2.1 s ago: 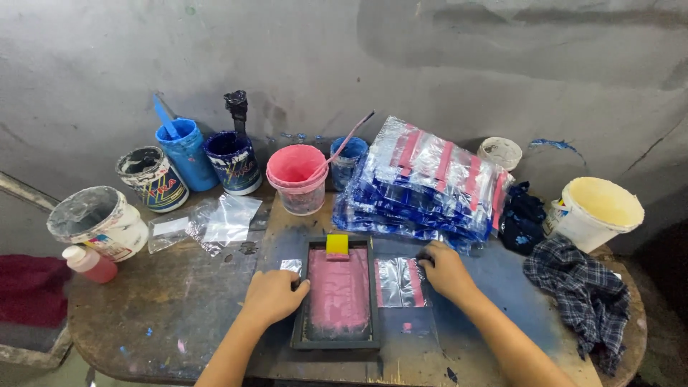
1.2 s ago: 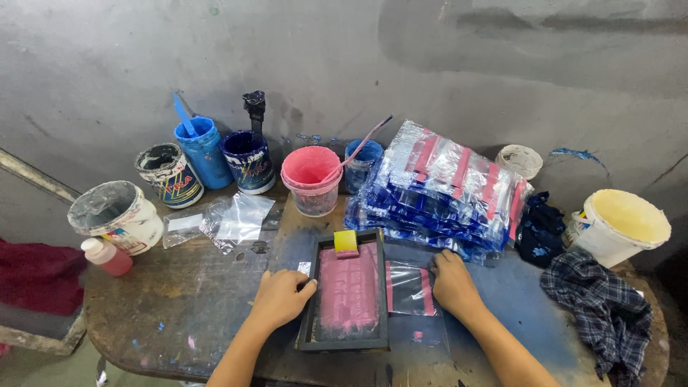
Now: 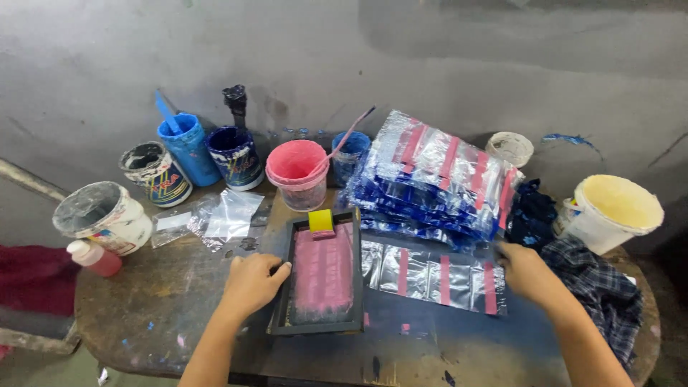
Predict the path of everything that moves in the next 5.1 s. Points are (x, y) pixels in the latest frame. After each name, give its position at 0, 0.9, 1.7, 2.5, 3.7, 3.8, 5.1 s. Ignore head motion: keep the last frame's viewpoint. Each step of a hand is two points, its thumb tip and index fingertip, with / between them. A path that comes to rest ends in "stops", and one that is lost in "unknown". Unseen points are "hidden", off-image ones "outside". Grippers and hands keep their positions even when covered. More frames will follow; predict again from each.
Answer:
black screen-printing frame with pink mesh: (321, 273) (344, 277) (335, 290) (354, 293) (377, 293) (381, 294) (389, 294)
small yellow squeegee: (320, 223) (341, 228) (333, 237) (353, 241) (375, 244) (379, 244) (387, 245)
clear plastic bag with pink stripes: (426, 276) (446, 276) (459, 287) (452, 285) (445, 285) stops
left hand: (288, 262)/(269, 283) (310, 267)/(291, 287) (299, 280)/(279, 300) (320, 280)/(301, 302) (342, 280)/(323, 300) (346, 280)/(326, 300) (355, 281)/(338, 300)
right hand: (506, 261)/(493, 254) (448, 277)/(434, 258) (463, 288)/(443, 272) (450, 283)/(421, 284) (454, 273)/(437, 258) (452, 273)/(438, 261) (445, 274)/(425, 258)

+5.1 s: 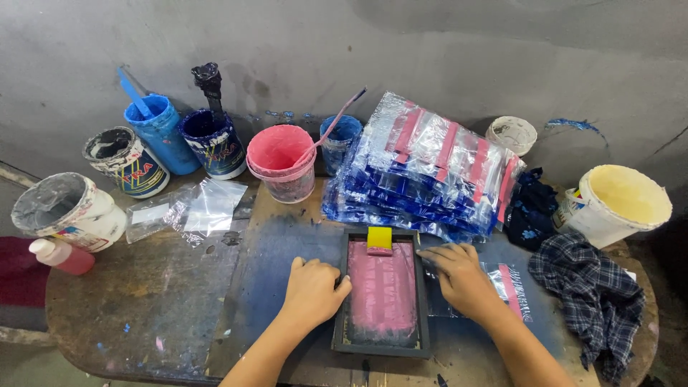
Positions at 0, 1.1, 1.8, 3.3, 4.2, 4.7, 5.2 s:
small yellow squeegee: (380, 239) (382, 239) (380, 258) (388, 315) (380, 319) (384, 266) (381, 273)
clear plastic bag with pink stripes: (440, 295) (425, 298) stops
left hand: (346, 278)/(328, 297) (352, 304)/(347, 245) (349, 312)/(350, 245) stops
right hand: (441, 269)/(419, 253) (399, 229)/(392, 223) (391, 266)/(390, 262) (420, 321)/(391, 310) (407, 322)/(381, 310) (407, 277)/(384, 265) (399, 278)/(382, 269)

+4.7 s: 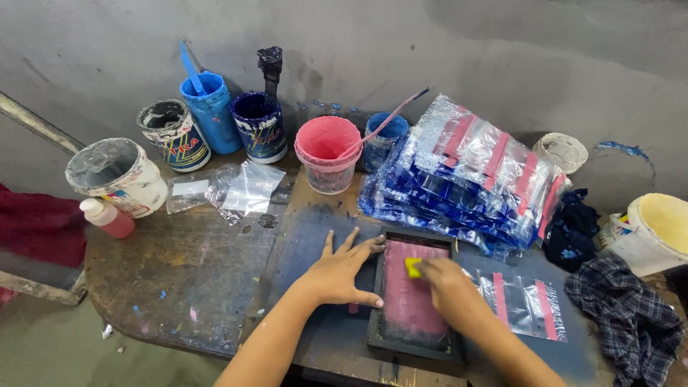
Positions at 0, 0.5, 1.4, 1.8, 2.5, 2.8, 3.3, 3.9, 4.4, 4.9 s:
small yellow squeegee: (414, 268) (413, 274) (413, 278) (411, 284) (429, 253) (424, 320) (413, 252) (427, 261) (418, 311) (404, 239)
right hand: (436, 282)/(414, 267) (430, 282)/(414, 271) (436, 287)/(416, 275) (442, 295)/(413, 278) (445, 265)/(428, 251) (448, 334)/(426, 314) (425, 262)/(417, 246) (445, 275)/(432, 259) (447, 327)/(420, 305) (423, 249)/(407, 233)

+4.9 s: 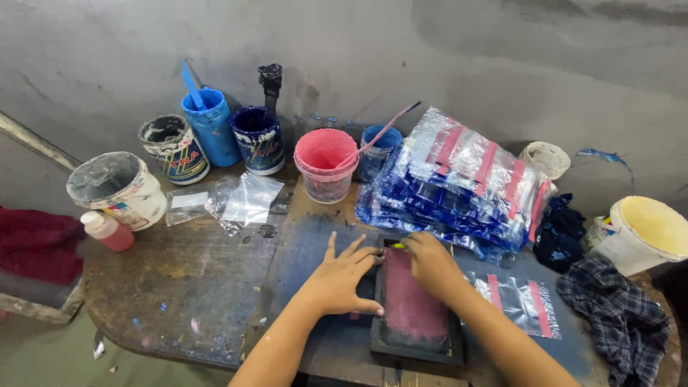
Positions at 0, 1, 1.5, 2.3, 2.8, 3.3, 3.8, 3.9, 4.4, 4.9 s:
small yellow squeegee: (399, 246) (392, 246) (398, 327) (412, 329) (398, 256) (407, 320) (413, 290) (415, 318) (427, 254) (427, 327)
left hand: (384, 314)/(379, 261) (380, 329)/(378, 266) (379, 329)/(377, 263) (381, 329)/(376, 264) (380, 330)/(378, 267) (380, 331)/(376, 267) (380, 330)/(378, 269) (381, 330)/(378, 265) (380, 331)/(373, 284) (382, 343)/(377, 279)
right hand: (418, 255)/(402, 240) (407, 252)/(395, 242) (421, 330)/(400, 318) (440, 342)/(413, 323) (421, 264)/(399, 252) (432, 324)/(408, 315) (434, 301)/(414, 285) (444, 330)/(417, 310) (442, 262)/(430, 252) (451, 339)/(430, 320)

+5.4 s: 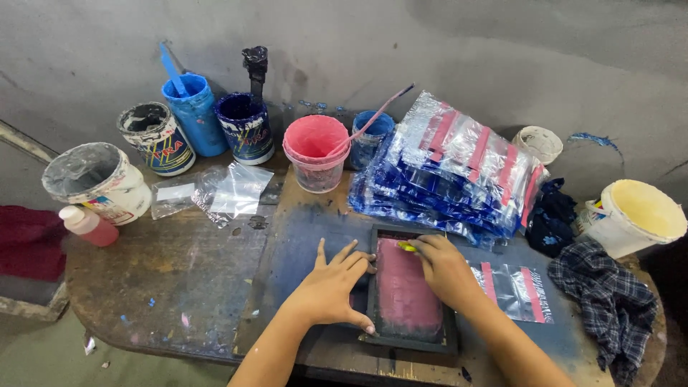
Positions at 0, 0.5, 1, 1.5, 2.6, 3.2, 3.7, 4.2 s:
small yellow squeegee: (407, 246) (410, 312) (411, 268) (410, 251) (386, 246) (405, 264) (407, 306) (418, 243)
right hand: (423, 256)/(411, 241) (436, 321)/(413, 306) (435, 279)/(411, 264) (427, 260)/(415, 247) (409, 253)/(384, 240) (425, 272)/(409, 265) (441, 316)/(407, 300) (433, 247)/(421, 238)

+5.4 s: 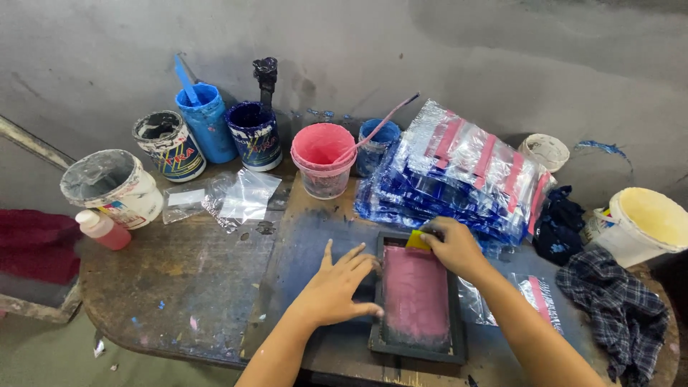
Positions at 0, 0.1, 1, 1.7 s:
clear plastic bag with pink stripes: (476, 302) (476, 302) (520, 284) (506, 286)
left hand: (384, 315)/(374, 269) (384, 300)/(372, 271) (379, 289)/(355, 300) (375, 278)/(354, 293)
right hand: (423, 235)/(419, 233) (418, 231)/(415, 231) (520, 291)/(517, 282) (512, 301)/(505, 289)

